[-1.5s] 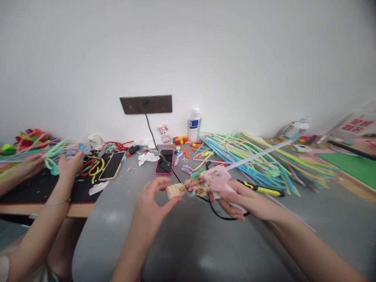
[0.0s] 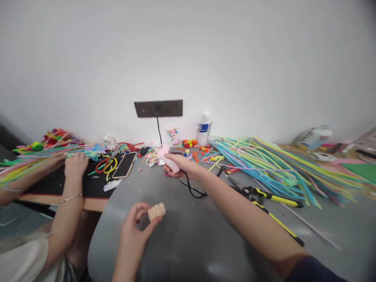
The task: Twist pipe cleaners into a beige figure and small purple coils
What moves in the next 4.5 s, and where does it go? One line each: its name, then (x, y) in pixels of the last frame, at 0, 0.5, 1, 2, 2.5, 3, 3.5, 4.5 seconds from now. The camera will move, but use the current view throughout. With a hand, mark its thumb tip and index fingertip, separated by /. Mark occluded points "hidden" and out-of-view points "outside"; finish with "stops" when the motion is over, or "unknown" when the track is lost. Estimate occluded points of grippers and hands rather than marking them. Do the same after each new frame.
beige pipe cleaner figure: (156, 211) (150, 225) (203, 206) (221, 203) stops
pink hot glue gun: (163, 157) (143, 174) (148, 174) stops
black and yellow pliers: (260, 200) (260, 200) (259, 195) (262, 203) (262, 205) (262, 205) (262, 207) (264, 208)
left hand: (159, 214)/(148, 210) (151, 228)/(140, 219) (203, 211)/(200, 199) (220, 209)/(214, 194) (220, 208)/(214, 195) (220, 207)/(215, 197) (220, 207)/(220, 200) (220, 206)/(220, 200)
right hand: (163, 155)/(163, 165) (145, 175)/(149, 182) (246, 193)/(252, 197) (269, 218)/(258, 212) (268, 220)/(259, 214) (270, 222)/(262, 219) (271, 224)/(261, 218) (273, 225)/(267, 224)

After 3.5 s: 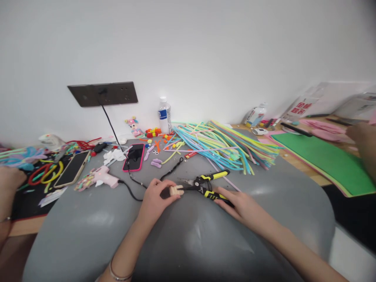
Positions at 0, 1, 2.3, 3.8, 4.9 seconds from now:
black and yellow pliers: (209, 186) (209, 188) (210, 186) (245, 192) (208, 197)
right hand: (217, 199)/(211, 195) (217, 200)/(213, 200) (219, 198)/(214, 195) (248, 206)/(241, 201) (215, 213)/(209, 209)

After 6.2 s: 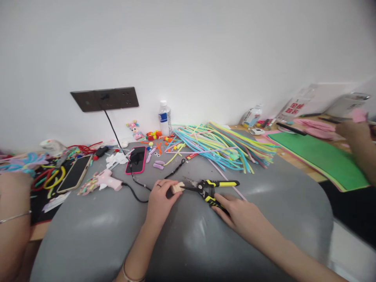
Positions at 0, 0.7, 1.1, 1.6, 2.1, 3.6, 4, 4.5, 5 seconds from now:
black and yellow pliers: (210, 191) (209, 187) (205, 183) stops
long purple pipe cleaner: (201, 153) (201, 153) (201, 153) (201, 153) (201, 153) (252, 169) (255, 161) (270, 168) (273, 181)
small purple coil: (159, 162) (159, 162) (159, 162) (159, 162) (159, 162) (176, 177) (176, 182) stops
left hand: (177, 191)/(178, 184) (176, 187)/(175, 181) (176, 186)/(173, 176) (165, 200)/(167, 187) (141, 215)/(143, 206) (172, 180)/(176, 175) (173, 183)/(175, 180) (177, 185)/(176, 183) (173, 187)/(172, 186)
right hand: (216, 206)/(215, 202) (212, 201)/(213, 198) (208, 199)/(212, 196) (218, 195)/(225, 197) (220, 150)/(217, 152) (185, 174)/(186, 177) (183, 179)/(189, 184) (184, 181)/(189, 181) (183, 182)/(185, 181)

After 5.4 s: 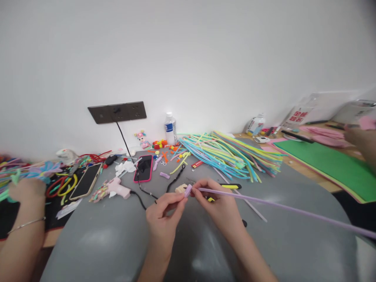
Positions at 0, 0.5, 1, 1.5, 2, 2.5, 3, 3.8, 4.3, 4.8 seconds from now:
long purple pipe cleaner: (276, 205) (271, 222) (279, 219) (267, 211) (235, 234) (249, 203) (234, 186) (198, 182) (246, 216) (237, 237)
small purple coil: (188, 190) (181, 181) (171, 175) (161, 169) stops
left hand: (184, 200)/(185, 198) (176, 184)/(176, 185) (183, 184)/(185, 185) (191, 196)/(189, 206) (183, 187)/(183, 194) (187, 201)/(185, 198) (188, 210)/(190, 211) (199, 228)/(195, 227) (183, 197)/(182, 199) (179, 196)/(178, 198)
right hand: (193, 188)/(193, 192) (198, 182)/(199, 186) (197, 189)/(197, 194) (194, 197)/(193, 200) (190, 200)/(188, 198) (197, 197)/(195, 200) (197, 202)/(197, 207) (189, 219)/(193, 219) (187, 199)/(185, 203) (186, 205)/(182, 203)

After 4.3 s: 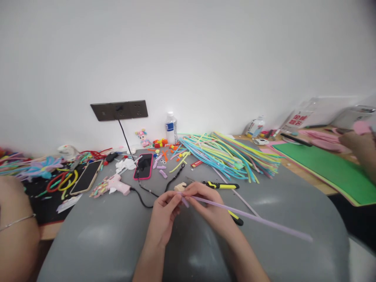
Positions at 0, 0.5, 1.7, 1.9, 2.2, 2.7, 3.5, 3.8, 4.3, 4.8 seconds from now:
long purple pipe cleaner: (242, 214) (233, 233) (202, 180) (198, 180) (198, 179) (217, 179) (222, 185) (220, 186) (207, 178) (229, 199)
left hand: (182, 194)/(181, 196) (178, 193)/(177, 196) (191, 212)/(185, 215) (191, 214)/(187, 213) (191, 213)/(189, 213) (189, 205)/(188, 207) (191, 205)/(189, 205) (190, 204)/(187, 207) (192, 206)/(190, 213) (187, 203)/(192, 204)
right hand: (186, 196)/(183, 200) (185, 202)/(181, 199) (186, 207)/(191, 210) (187, 201)/(190, 204) (187, 198)/(189, 200) (187, 197)/(188, 200) (194, 193)/(189, 198) (194, 194)/(188, 199) (189, 200)/(189, 198) (192, 201)/(193, 204)

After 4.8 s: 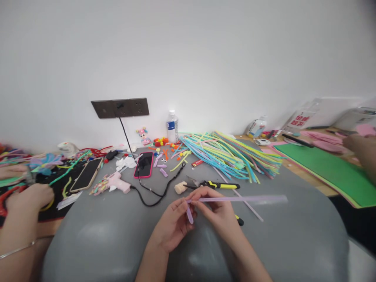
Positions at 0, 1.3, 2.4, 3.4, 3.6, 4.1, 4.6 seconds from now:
long purple pipe cleaner: (230, 199) (224, 233) (219, 195) (221, 203) (220, 204) (227, 202) (211, 189)
left hand: (188, 202)/(192, 203) (184, 196)/(183, 198) (183, 211)/(190, 211) (189, 215)/(191, 217) (189, 218)/(191, 219) (196, 221)/(194, 215) (197, 217)/(190, 218)
right hand: (193, 200)/(194, 203) (191, 207)/(189, 205) (196, 202)/(194, 204) (196, 208)/(202, 214) (199, 210)/(204, 216) (198, 213)/(202, 216) (195, 207)/(198, 208)

